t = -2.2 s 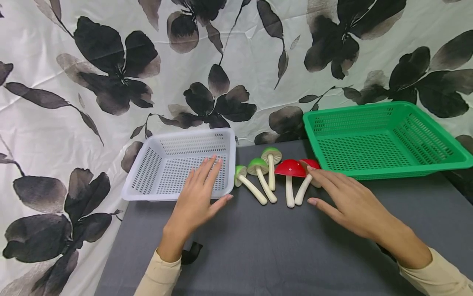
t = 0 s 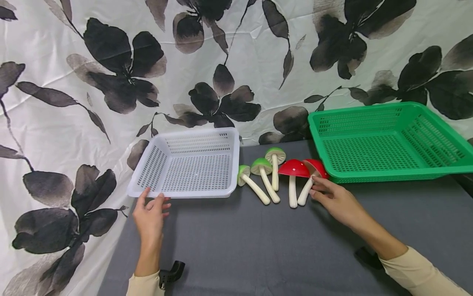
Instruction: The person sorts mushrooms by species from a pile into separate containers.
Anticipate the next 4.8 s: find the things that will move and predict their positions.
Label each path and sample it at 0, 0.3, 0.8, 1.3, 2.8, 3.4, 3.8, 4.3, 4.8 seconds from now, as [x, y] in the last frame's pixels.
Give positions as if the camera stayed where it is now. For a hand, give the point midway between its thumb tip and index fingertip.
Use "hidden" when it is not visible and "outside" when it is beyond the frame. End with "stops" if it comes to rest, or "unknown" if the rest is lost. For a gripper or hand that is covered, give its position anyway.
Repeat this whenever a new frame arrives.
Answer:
red-capped toy mushroom: [311, 178] [310, 178] [312, 178] [314, 179] [311, 178] [306, 168] [302, 162] [295, 155] [284, 148]
right hand: [317, 184] [313, 185] [315, 184] [317, 190] [316, 191] [315, 179] [312, 173] [305, 166] [295, 158]

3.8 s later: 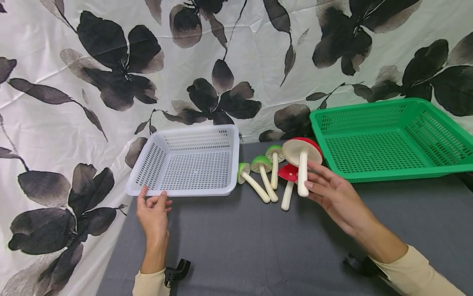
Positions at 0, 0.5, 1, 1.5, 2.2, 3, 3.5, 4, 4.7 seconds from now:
red-capped toy mushroom: [303, 161] [296, 154] [285, 146] [272, 142] [255, 139] [228, 142] [215, 144] [205, 150] [211, 153]
right hand: [313, 172] [306, 165] [296, 157] [282, 152] [267, 148] [241, 151] [227, 153] [219, 158] [241, 149]

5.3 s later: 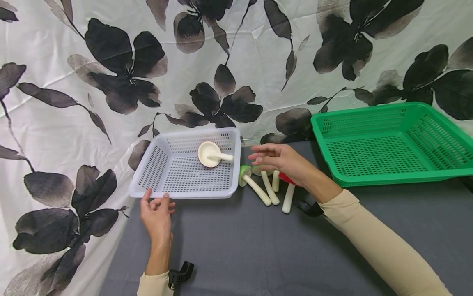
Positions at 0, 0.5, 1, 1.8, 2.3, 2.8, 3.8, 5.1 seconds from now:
red-capped toy mushroom: [290, 187] [290, 187] [290, 187] [290, 187] [290, 187] [290, 187] [295, 181] [290, 165]
right hand: [259, 155] [276, 164] [288, 172] [302, 188] [302, 196] [299, 196] [301, 189] [299, 174]

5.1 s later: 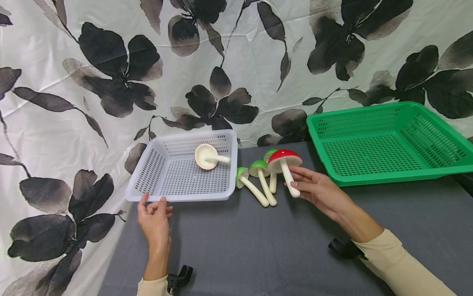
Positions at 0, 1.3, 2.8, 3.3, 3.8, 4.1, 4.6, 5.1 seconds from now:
red-capped toy mushroom: [285, 169] [278, 160] [257, 156] [247, 155] [240, 155] [234, 156] [224, 157] [216, 157]
right hand: [296, 175] [289, 166] [268, 163] [259, 162] [251, 163] [245, 163] [234, 164] [227, 164]

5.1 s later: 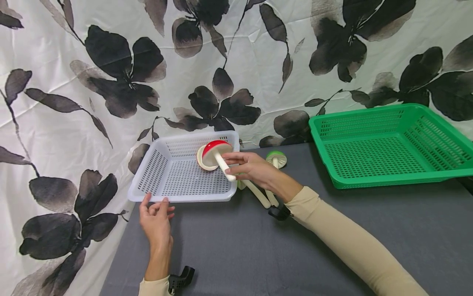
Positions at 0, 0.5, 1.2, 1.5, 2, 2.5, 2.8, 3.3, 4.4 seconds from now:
red-capped toy mushroom: [218, 157] [212, 159] [210, 177] stops
right hand: [229, 164] [222, 165] [225, 165] [233, 164] [244, 164] [252, 166] [257, 166] [263, 166] [276, 168]

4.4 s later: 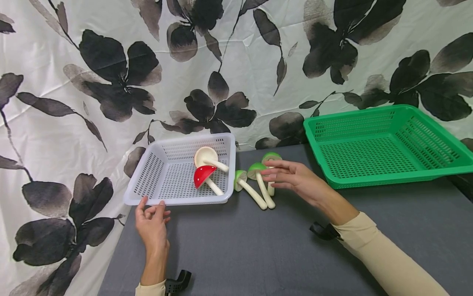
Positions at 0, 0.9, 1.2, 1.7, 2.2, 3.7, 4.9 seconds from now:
left hand: [158, 199] [158, 199] [159, 199] [170, 188] [195, 177] [263, 202] [257, 193]
right hand: [272, 170] [287, 169] [291, 170] [310, 166] [356, 164] unknown

